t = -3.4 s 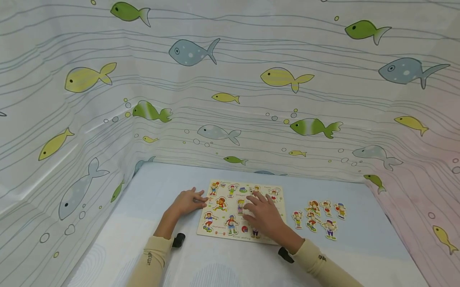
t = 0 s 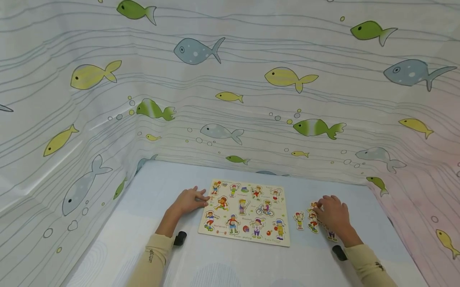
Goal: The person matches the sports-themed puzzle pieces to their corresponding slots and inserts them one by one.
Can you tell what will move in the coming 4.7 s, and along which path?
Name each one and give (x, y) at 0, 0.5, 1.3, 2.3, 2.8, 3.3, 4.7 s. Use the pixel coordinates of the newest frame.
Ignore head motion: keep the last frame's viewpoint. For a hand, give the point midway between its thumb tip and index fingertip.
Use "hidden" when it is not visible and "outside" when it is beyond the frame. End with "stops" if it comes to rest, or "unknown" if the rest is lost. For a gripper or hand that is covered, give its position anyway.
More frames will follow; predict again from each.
running child puzzle piece: (315, 208) (314, 204) (298, 198) (271, 196) (257, 198) (246, 200) (221, 204)
right hand: (313, 212) (312, 208) (296, 202) (268, 201) (254, 203) (243, 204) (218, 206)

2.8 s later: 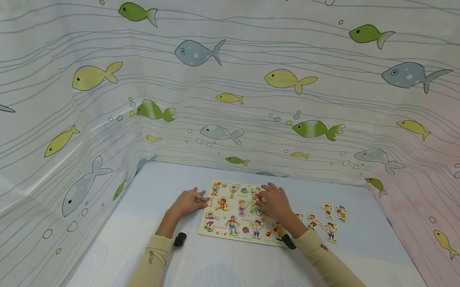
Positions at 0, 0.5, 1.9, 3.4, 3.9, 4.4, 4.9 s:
running child puzzle piece: (257, 199) (246, 201) (221, 205) stops
right hand: (253, 203) (243, 205) (218, 207) (231, 202) (243, 203) (256, 204) (266, 203)

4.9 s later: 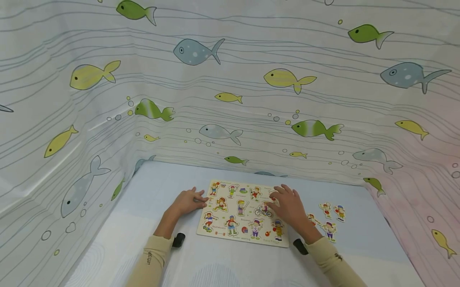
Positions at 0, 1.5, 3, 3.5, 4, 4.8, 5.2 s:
child in red shorts puzzle piece: (326, 210) hidden (326, 209) (324, 209) (315, 204) (296, 197) (287, 196)
right hand: (265, 202) (309, 206) (326, 213) (324, 212) (314, 207) (295, 199) (285, 198)

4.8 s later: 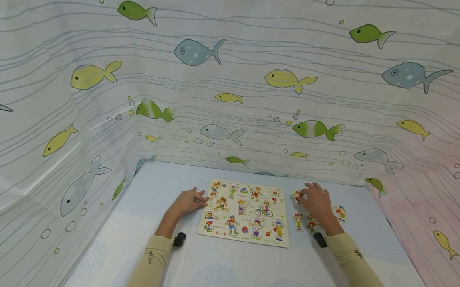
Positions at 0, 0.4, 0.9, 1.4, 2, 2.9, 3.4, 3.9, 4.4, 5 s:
child in red shorts puzzle piece: (297, 198) (287, 196) (280, 195) (275, 194) stops
right hand: (295, 200) (286, 199) (278, 196) (273, 196) (272, 199) (281, 196) (290, 198) (300, 202) (312, 206) (327, 210)

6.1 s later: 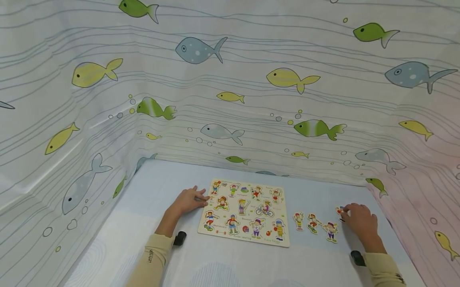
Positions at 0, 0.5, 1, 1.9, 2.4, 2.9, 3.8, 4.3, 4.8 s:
blue-capped child in yellow puzzle piece: (342, 213) (341, 213) (335, 211) (309, 212) (296, 217) (286, 222) (280, 228) stops
right hand: (343, 216) (342, 215) (336, 214) (307, 214) (295, 217) (285, 221) (275, 230) stops

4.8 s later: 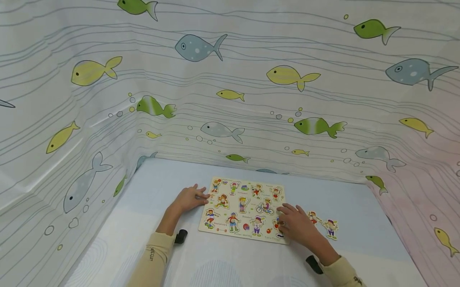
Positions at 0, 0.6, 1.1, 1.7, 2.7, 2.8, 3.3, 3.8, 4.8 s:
slim child in green puzzle piece: (299, 219) (299, 219) (299, 219) (299, 219) (299, 219) (299, 219) (298, 217) (294, 212) (269, 197)
right hand: (275, 229) (276, 229) (289, 220) (295, 220) (295, 221) (295, 221) (295, 218) (290, 215) (263, 200)

